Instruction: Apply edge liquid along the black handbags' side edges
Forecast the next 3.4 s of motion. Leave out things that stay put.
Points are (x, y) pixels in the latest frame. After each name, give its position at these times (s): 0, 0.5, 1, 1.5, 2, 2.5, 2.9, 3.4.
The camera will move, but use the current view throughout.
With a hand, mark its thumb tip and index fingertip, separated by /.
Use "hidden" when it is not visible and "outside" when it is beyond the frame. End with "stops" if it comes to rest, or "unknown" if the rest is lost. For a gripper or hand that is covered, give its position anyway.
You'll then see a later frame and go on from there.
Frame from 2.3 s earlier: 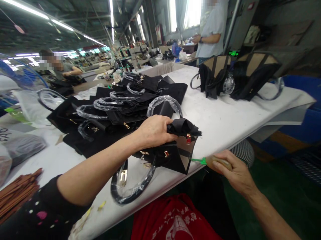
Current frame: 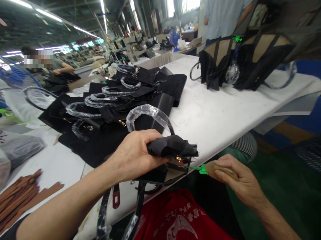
black handbag with plastic-wrapped handles: (161, 163) (163, 168) (163, 167) (161, 169) (161, 171) stops
squeeze bottle with green nozzle: (218, 171) (220, 169) (215, 169) (220, 170) (217, 174) (221, 176) (216, 179) (215, 179)
left hand: (169, 157)/(166, 151) (164, 169)/(167, 168) (161, 168)/(164, 169) (158, 171)/(163, 170) (154, 172)/(161, 170) (157, 171)/(162, 169) (155, 173)/(163, 173) (154, 174)/(162, 171)
right hand: (217, 168)/(214, 166) (220, 171)/(218, 168) (216, 168)/(214, 166) (218, 168)/(217, 167) (218, 171)/(215, 170) (221, 173)/(219, 170) (216, 176)/(215, 174) (217, 175)/(215, 174)

